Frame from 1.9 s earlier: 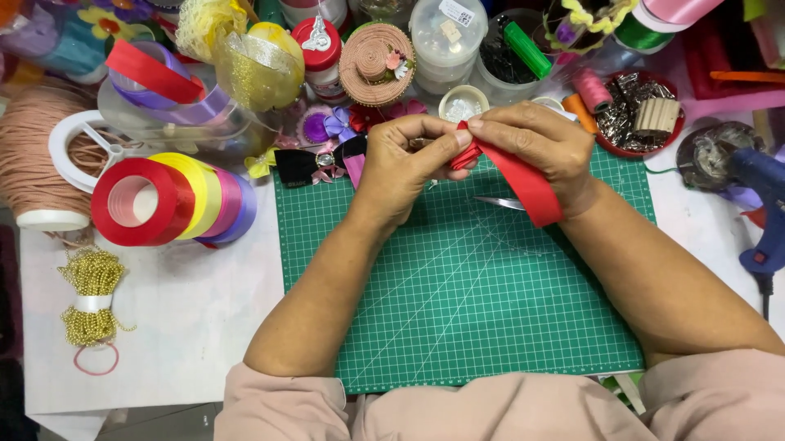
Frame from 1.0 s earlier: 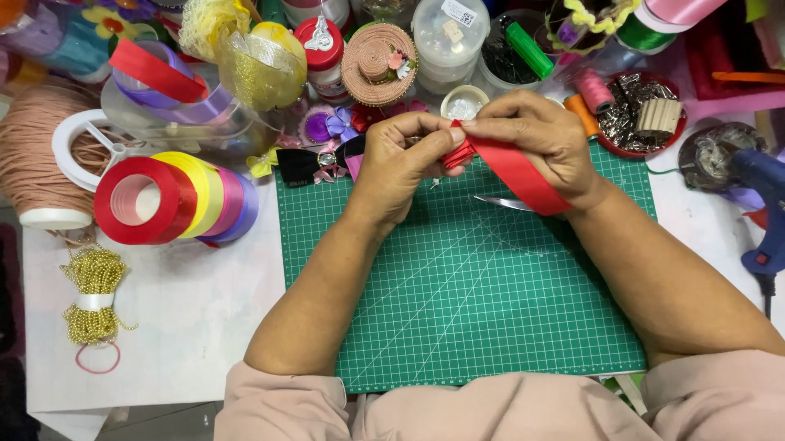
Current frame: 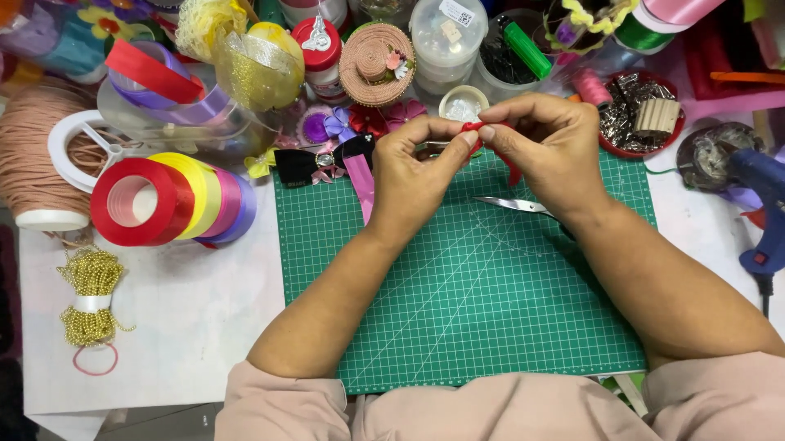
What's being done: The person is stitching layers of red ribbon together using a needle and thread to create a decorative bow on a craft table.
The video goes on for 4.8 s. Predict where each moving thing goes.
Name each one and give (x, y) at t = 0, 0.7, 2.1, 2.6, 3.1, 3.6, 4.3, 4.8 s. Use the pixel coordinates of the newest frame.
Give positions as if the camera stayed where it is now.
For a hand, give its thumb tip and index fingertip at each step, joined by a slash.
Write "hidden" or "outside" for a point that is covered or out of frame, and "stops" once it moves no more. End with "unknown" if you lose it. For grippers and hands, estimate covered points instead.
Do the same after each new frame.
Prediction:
red pleated satin ribbon: (476, 130) (481, 129) (475, 145) (472, 145) (472, 143) stops
left hand: (475, 133)/(469, 124) (479, 132)/(473, 115) (467, 125)/(471, 119) (467, 124)/(472, 120) (467, 123)/(470, 120) (469, 124)/(473, 121) (460, 126)/(467, 120) (472, 129)/(472, 117)
right hand: (476, 130)/(482, 111) (478, 128)/(483, 111) (473, 128)/(480, 122) (467, 132)/(476, 129) (471, 129)/(480, 115) (471, 129)/(478, 115) (473, 130)/(478, 134) (479, 119)/(486, 128)

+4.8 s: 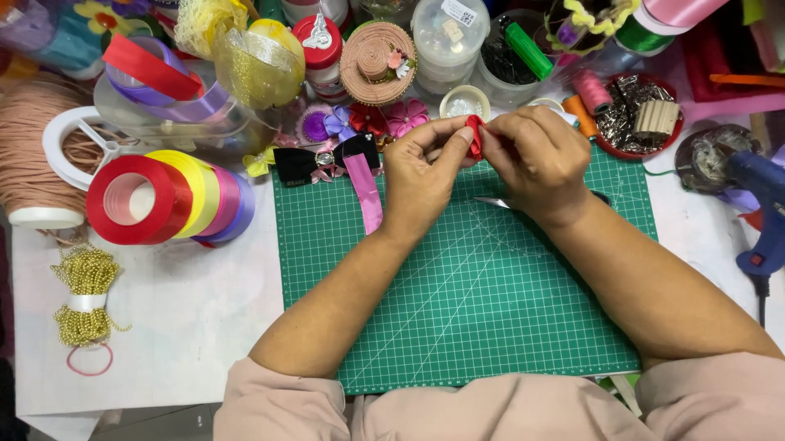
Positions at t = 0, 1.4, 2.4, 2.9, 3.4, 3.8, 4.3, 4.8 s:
red pleated satin ribbon: (473, 137) (464, 141) (454, 129) (452, 125) (450, 122) (457, 124) (470, 136) (496, 165)
small metal clip: hidden hidden hidden hidden hidden (416, 141) (428, 143) (468, 162)
left hand: (475, 129)/(474, 116) (459, 125)/(460, 113) (454, 119)/(451, 106) (449, 119)/(437, 95) (453, 121)/(426, 87) (457, 120)/(419, 76) (466, 126)/(421, 63) (491, 153)/(467, 96)
right hand: (482, 118)/(489, 127) (473, 134)/(470, 139) (464, 138)/(456, 137) (464, 140)/(454, 134) (465, 141)/(455, 132) (468, 144)/(468, 134) (477, 138)/(483, 110) (497, 162)/(481, 140)

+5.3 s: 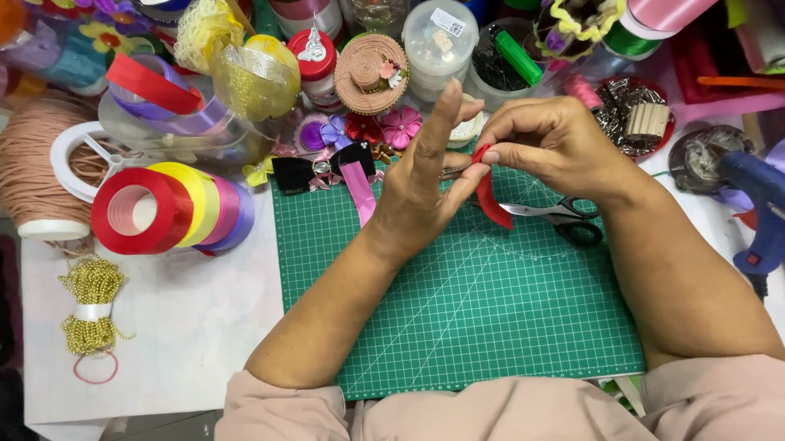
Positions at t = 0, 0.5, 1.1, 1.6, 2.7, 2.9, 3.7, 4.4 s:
red pleated satin ribbon: (486, 179) (483, 164) (501, 145) (486, 157) (484, 171) (485, 167) (480, 148) (480, 143)
small metal clip: (451, 172) (438, 150) (459, 178) (462, 208) stops
left hand: (488, 162)/(448, 98) (476, 146)/(458, 111) (466, 148)/(471, 132) (465, 145)/(483, 134) (477, 162)/(486, 146) (478, 163)/(487, 140) (472, 152)/(474, 124) (470, 146)/(477, 124)
right hand: (481, 157)/(476, 156) (474, 141)/(480, 141) (511, 124)/(506, 120) (490, 146)/(487, 130) (488, 157)/(485, 149) (484, 152)/(482, 144) (479, 142)/(487, 102) (481, 134)/(486, 117)

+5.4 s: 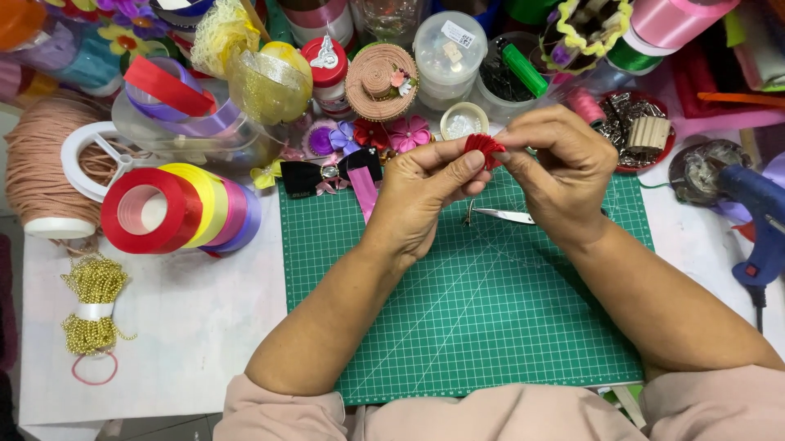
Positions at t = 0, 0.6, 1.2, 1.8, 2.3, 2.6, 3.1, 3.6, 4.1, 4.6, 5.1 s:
red pleated satin ribbon: (485, 149) (486, 147) (490, 151) (488, 150) (491, 177) (508, 239) (508, 238) (514, 230) (492, 167) stops
left hand: (482, 161)/(486, 143) (478, 160)/(485, 146) (479, 159)/(483, 154) (502, 177)/(484, 143) (488, 172)/(484, 153) (498, 227)/(505, 208) (500, 231)/(507, 215) (501, 211)/(505, 191) (488, 172)/(485, 153) (494, 172)/(491, 154) (489, 171)/(490, 163)
right hand: (494, 148)/(500, 138) (492, 147)/(494, 131) (494, 149)/(495, 133) (491, 145)/(502, 138) (487, 161)/(493, 136) (512, 213)/(488, 193) (504, 231)/(490, 210) (494, 197)/(488, 185) (487, 185)/(495, 148) (489, 160)/(493, 159) (491, 160)/(488, 154)

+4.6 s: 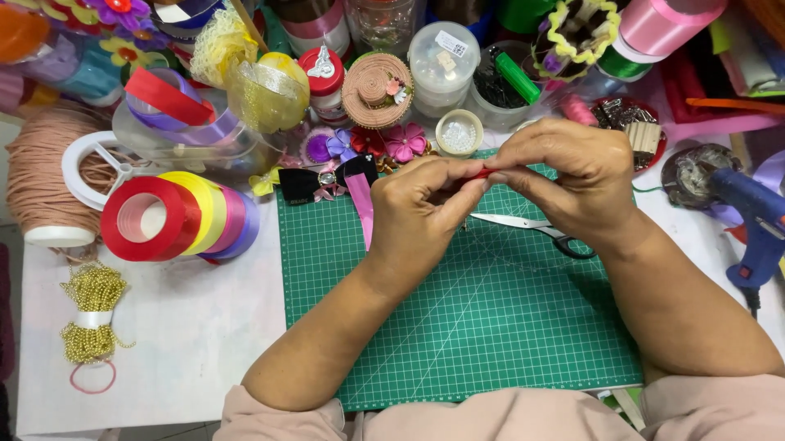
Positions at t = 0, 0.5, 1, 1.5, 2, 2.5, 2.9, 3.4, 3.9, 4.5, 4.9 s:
red pleated satin ribbon: (481, 175) (483, 177) (490, 201) (474, 195) (451, 206) (497, 209) (496, 224) (501, 226) (497, 182) (496, 176) (493, 170)
left hand: (488, 178)/(484, 160) (482, 177)/(483, 169) (480, 183)/(498, 170) (404, 136)/(474, 113) (420, 139)/(465, 114) (478, 177)/(505, 182) (488, 199)/(499, 203) (494, 215)/(512, 196) (484, 181)/(492, 162) (481, 172)/(487, 157) (481, 171)/(487, 158)
right hand: (482, 167)/(486, 165) (484, 166)/(481, 161) (501, 182)/(498, 172) (487, 185)/(484, 172) (462, 203)/(457, 190) (513, 197)/(508, 185) (516, 211)/(506, 198) (503, 211)/(522, 191) (519, 173)/(500, 164) (492, 175)/(492, 159) (491, 175)/(490, 156)

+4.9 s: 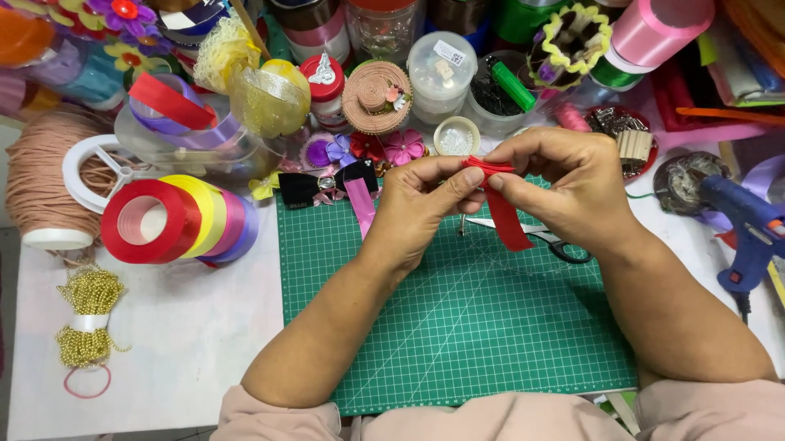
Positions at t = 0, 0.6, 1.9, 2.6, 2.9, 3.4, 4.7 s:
red pleated satin ribbon: (492, 175) (480, 176) (475, 162) (482, 164) (477, 165) (477, 165) (483, 170)
left hand: (479, 176)/(486, 164) (478, 173)/(484, 169) (477, 173)/(465, 145) (482, 175)/(477, 146) (481, 170)/(468, 134) (484, 170)/(475, 137) (479, 174)/(477, 141)
right hand: (489, 180)/(488, 161) (478, 191)/(484, 170) (492, 185)/(478, 191) (494, 186)/(483, 191) (488, 183)/(481, 186) (490, 174)/(479, 185) (492, 181)/(495, 174)

